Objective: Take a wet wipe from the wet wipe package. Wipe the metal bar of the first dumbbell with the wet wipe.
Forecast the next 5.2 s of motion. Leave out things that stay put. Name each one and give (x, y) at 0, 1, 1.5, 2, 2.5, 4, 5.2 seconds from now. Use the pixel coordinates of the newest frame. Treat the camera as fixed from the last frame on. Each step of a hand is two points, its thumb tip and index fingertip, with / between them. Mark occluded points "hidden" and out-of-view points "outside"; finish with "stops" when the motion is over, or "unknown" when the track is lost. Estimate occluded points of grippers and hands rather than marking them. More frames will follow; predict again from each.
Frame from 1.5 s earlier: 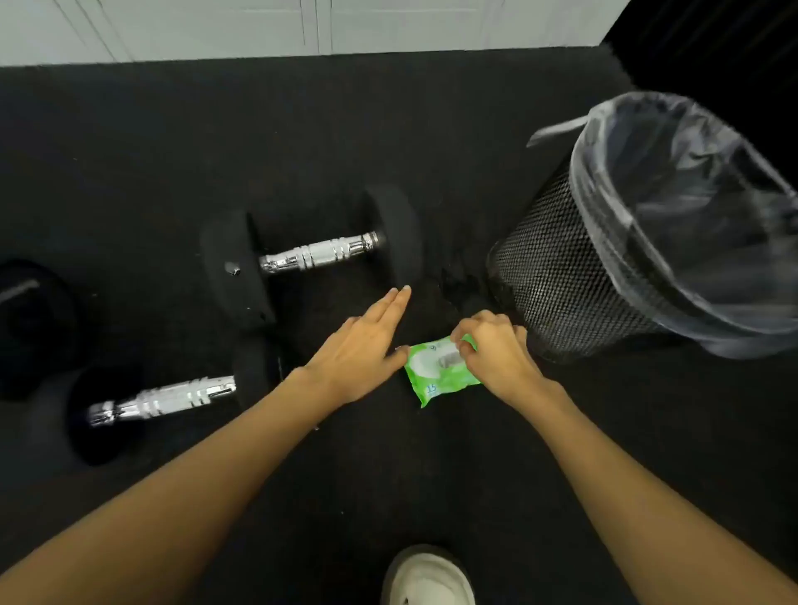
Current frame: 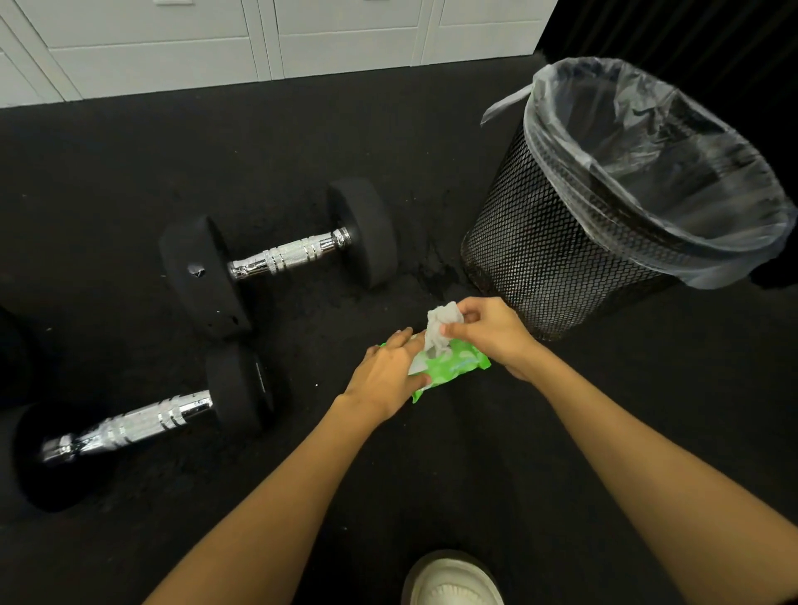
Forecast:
white wet wipe: (441, 326) (324, 241) (296, 222) (278, 249) (279, 242) (275, 265) (293, 276)
left hand: (428, 372)/(425, 323) (311, 243)/(324, 238) (203, 208)/(166, 184) (197, 214)/(189, 203) (194, 210)/(191, 202) (198, 218)/(194, 207) (199, 224)/(195, 210)
right hand: (439, 329)/(442, 321) (316, 262)/(315, 241) (296, 220)/(285, 200) (278, 238)/(267, 240) (278, 251)/(257, 233) (306, 285)/(272, 261) (295, 283)/(287, 270)

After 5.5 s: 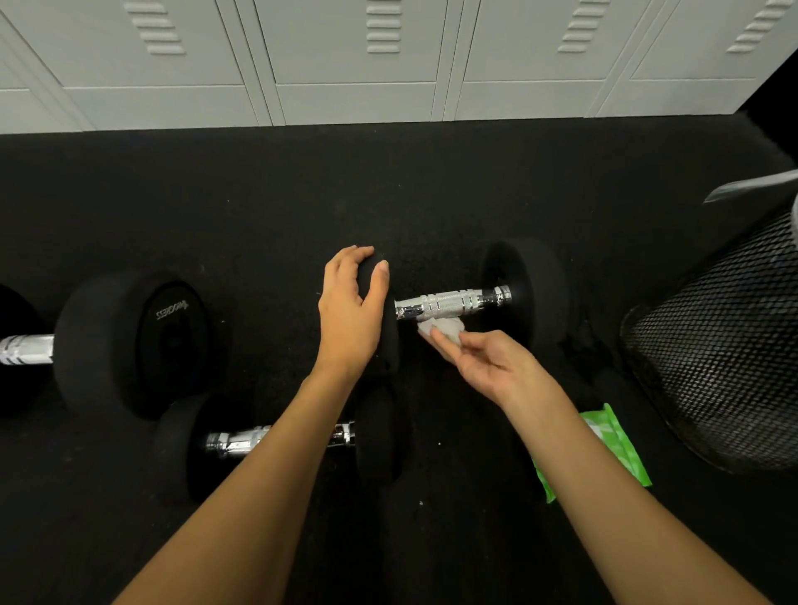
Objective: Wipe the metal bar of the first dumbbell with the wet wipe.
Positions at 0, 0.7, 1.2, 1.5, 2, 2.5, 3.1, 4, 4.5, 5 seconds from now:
white wet wipe: (443, 329) (402, 294) (402, 293) (413, 301) (411, 302) (416, 297) (416, 296) (412, 311) (410, 319) (422, 344)
right hand: (451, 337)/(434, 328) (412, 285)/(394, 285) (414, 288)/(395, 293) (428, 295)/(407, 296) (428, 302)/(406, 294) (423, 321)/(398, 298) (425, 320)/(397, 289) (407, 313)/(398, 302) (428, 358)/(408, 322) (427, 344)/(422, 337)

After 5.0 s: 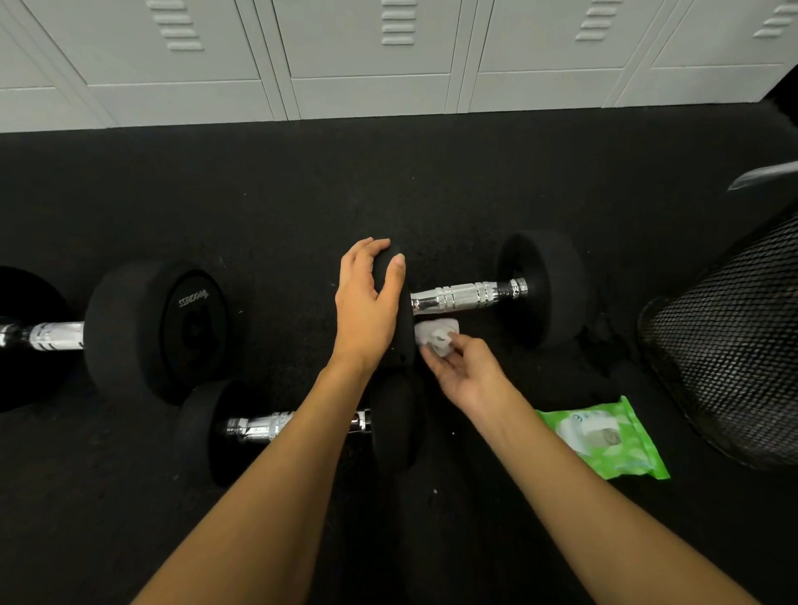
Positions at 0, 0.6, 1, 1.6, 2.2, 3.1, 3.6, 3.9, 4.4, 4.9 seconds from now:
white wet wipe: (436, 334) (429, 324) (428, 322) (447, 318) hidden hidden (437, 303) (421, 280) (417, 286) (414, 291)
right hand: (441, 335)/(437, 328) (432, 330)/(425, 309) (435, 330)/(425, 308) (464, 320)/(452, 297) (416, 281)/(417, 292) (420, 288)/(405, 292) (439, 311)/(411, 279) (413, 284)/(408, 286) (415, 284)/(418, 292) (433, 306)/(410, 290)

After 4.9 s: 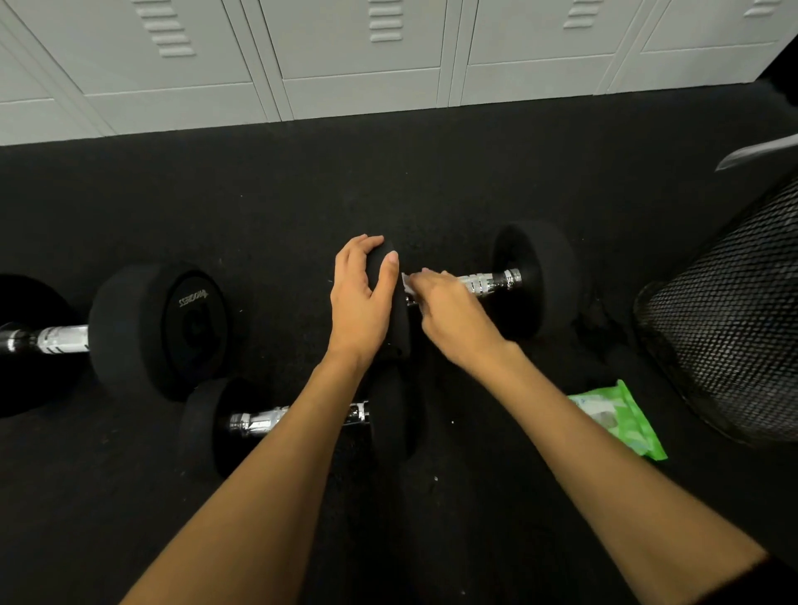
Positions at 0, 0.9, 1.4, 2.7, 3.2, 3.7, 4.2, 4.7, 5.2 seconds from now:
white wet wipe: (409, 283) (424, 309) (427, 316) (413, 284) (423, 276) (428, 304) (425, 300) (421, 295) (459, 301)
left hand: (392, 255)/(385, 238) (393, 254)/(388, 238) (391, 251)/(387, 236) (392, 254)/(387, 237) (391, 253)/(387, 237) (391, 252)/(387, 236) (393, 253)/(387, 237) (393, 253)/(386, 237) (412, 248)/(422, 231)
right hand: (428, 297)/(406, 282) (430, 313)/(420, 289) (428, 322)/(416, 303) (425, 311)/(415, 267) (428, 304)/(408, 285) (411, 276)/(412, 285) (418, 281)/(410, 287) (440, 327)/(416, 288) (472, 298)/(457, 283)

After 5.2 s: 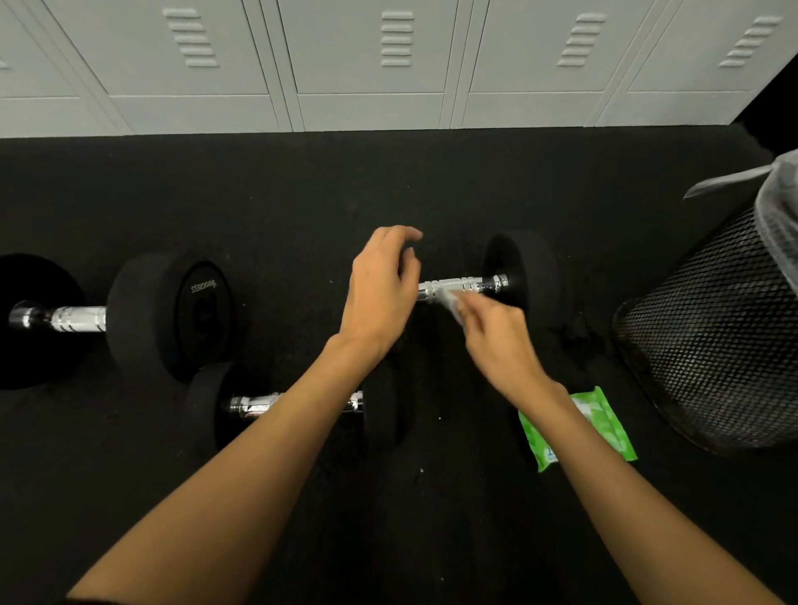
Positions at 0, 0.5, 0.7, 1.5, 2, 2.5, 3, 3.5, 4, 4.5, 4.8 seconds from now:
white wet wipe: (450, 302) (465, 261) (445, 234) (481, 271) (490, 284) (500, 282) (492, 271) (489, 277) (494, 283) (495, 286) (490, 290)
left hand: (410, 250)/(420, 235) (466, 252)/(469, 254) (441, 234)/(448, 236) (478, 271)/(489, 272) (487, 299)/(507, 273) (503, 269)/(498, 269) (498, 272)/(483, 284) (492, 264)/(482, 282) (492, 281)/(488, 282) (506, 277)/(502, 279) (504, 293)/(495, 269)
right hand: (462, 300)/(449, 286) (513, 230)/(495, 224) (520, 210)/(513, 213) (522, 219)/(512, 228) stops

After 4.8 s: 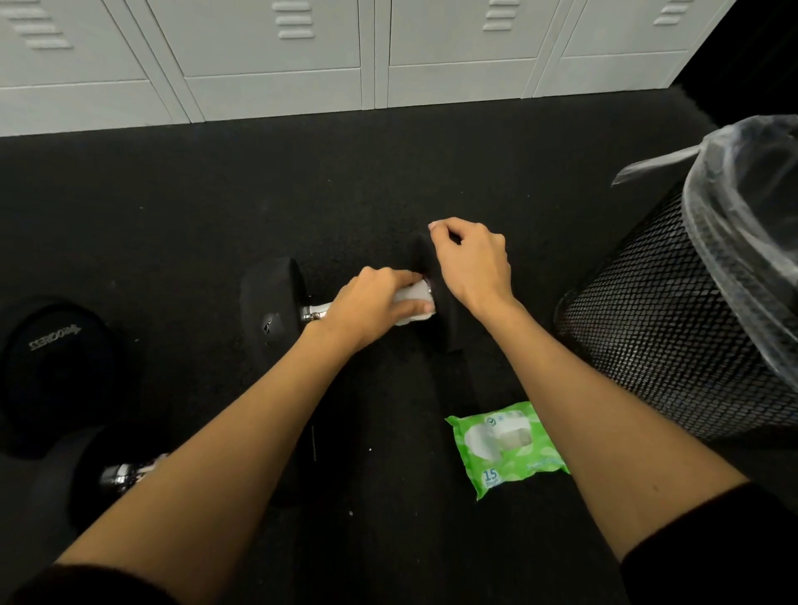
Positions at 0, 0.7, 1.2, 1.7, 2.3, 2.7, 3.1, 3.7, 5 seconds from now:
white wet wipe: (414, 301) (422, 295) (423, 297) (418, 342) (413, 303) (419, 325) (421, 335) (420, 330) (321, 309)
left hand: (428, 305)/(420, 274) (424, 309)/(414, 277) (405, 304)/(414, 260) (419, 355)/(412, 312) (432, 299)/(417, 280) (430, 340)/(424, 310) (435, 350)/(422, 314) (420, 347)/(419, 313) (279, 293)/(241, 255)
right hand: (439, 220)/(429, 227) (439, 219)/(429, 229) (440, 222)/(430, 226) (441, 223)/(430, 225) (442, 223)/(432, 228) (445, 225)/(434, 228) (444, 227)/(430, 231) (446, 227)/(435, 227) (321, 332)/(329, 316)

